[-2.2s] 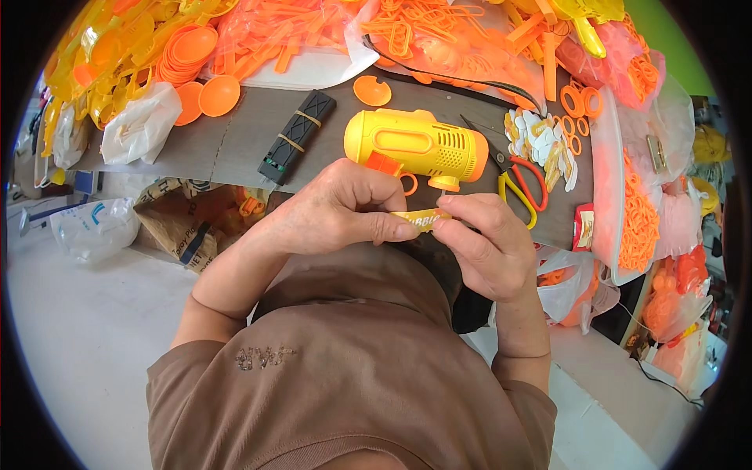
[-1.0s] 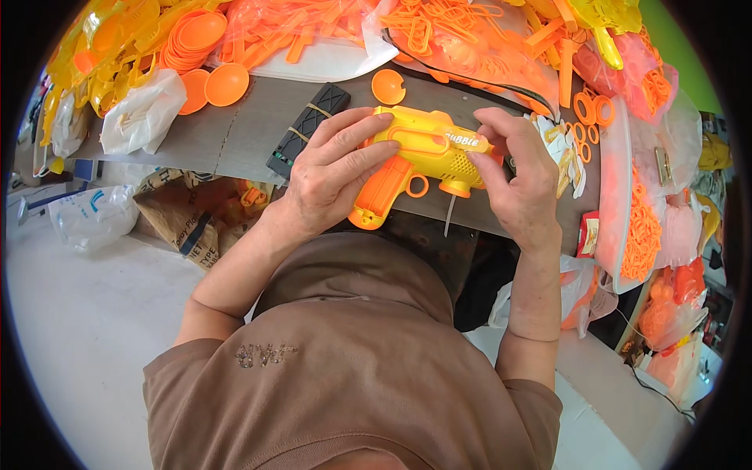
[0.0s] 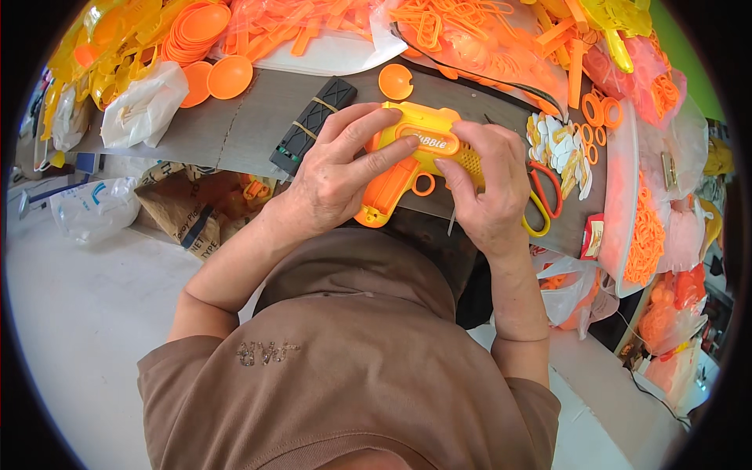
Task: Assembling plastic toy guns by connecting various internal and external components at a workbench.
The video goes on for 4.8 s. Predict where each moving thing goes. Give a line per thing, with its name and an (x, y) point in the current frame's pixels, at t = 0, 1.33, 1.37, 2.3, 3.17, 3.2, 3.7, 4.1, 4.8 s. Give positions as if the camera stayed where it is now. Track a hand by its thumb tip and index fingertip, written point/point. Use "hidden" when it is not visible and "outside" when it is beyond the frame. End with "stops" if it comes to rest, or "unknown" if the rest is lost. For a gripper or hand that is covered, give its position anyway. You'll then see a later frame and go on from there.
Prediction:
yellow and orange toy bubble gun: (417, 147) (420, 148) (420, 148) (420, 146) (421, 148) (421, 148) (428, 144) (444, 132) (458, 137)
gold Bubble logo sticker: (428, 141) (427, 142) (427, 142) (427, 140) (427, 138) (427, 139) (428, 135) (427, 120) hidden
left hand: (375, 162)/(413, 141) (380, 174)/(423, 144) (380, 174)/(424, 144) (379, 173)/(421, 141) (379, 171)/(419, 139) (379, 171)/(419, 139) (382, 165)/(409, 126) (392, 149)/(384, 102) (331, 139)/(320, 91)
right hand: (449, 161)/(458, 127) (451, 157)/(463, 134) (451, 157)/(462, 134) (450, 151)/(458, 133) (449, 155)/(456, 133) (447, 158)/(454, 133) (442, 170)/(460, 129) (521, 148)/(531, 109) (362, 154)/(352, 122)

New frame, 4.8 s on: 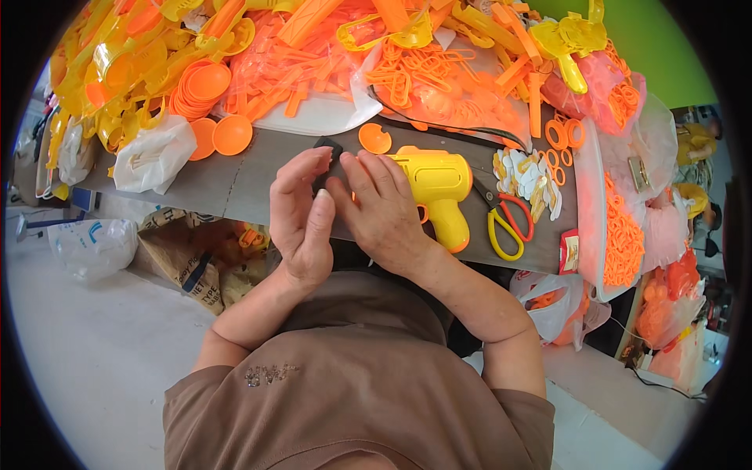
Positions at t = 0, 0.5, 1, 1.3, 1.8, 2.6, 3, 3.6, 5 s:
orange oval trim ring: hidden hidden (443, 77) (434, 185) (423, 186) (426, 182) (422, 179) (432, 183) (429, 183)
gold Bubble logo sticker: hidden hidden hidden hidden hidden hidden (537, 176) (537, 171) (480, 191)
left hand: (321, 195)/(310, 155) (401, 207)/(409, 167) (391, 202)/(405, 166) (394, 205)/(407, 167) (382, 210)/(417, 184) (385, 199)/(405, 166) (381, 197)/(399, 167) (394, 204)/(407, 166) (397, 207)/(419, 180)
right hand: (347, 204)/(337, 178) (386, 93)/(410, 96) (447, 83)/(453, 91) (446, 177)/(443, 169) (439, 184)/(439, 184) (537, 177)/(542, 171) (549, 165)/(549, 163) (534, 173)/(540, 169) (487, 204)/(500, 171)

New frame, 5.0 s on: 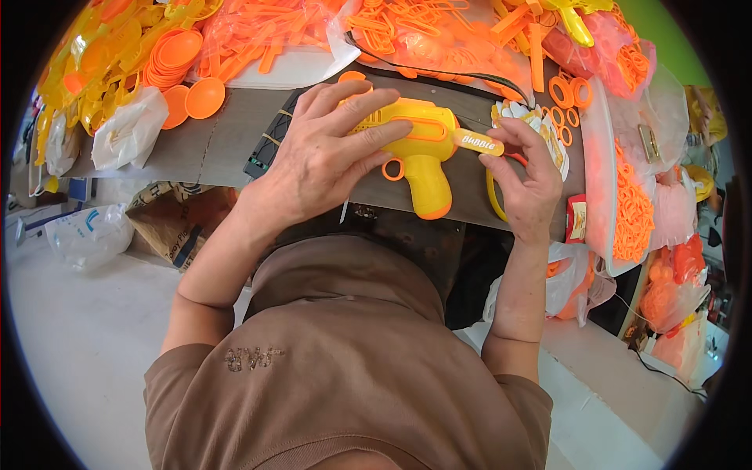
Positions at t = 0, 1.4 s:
gold Bubble logo sticker: (478, 142) (416, 130)
right hand: (486, 158)/(500, 120) (437, 142)/(443, 119)

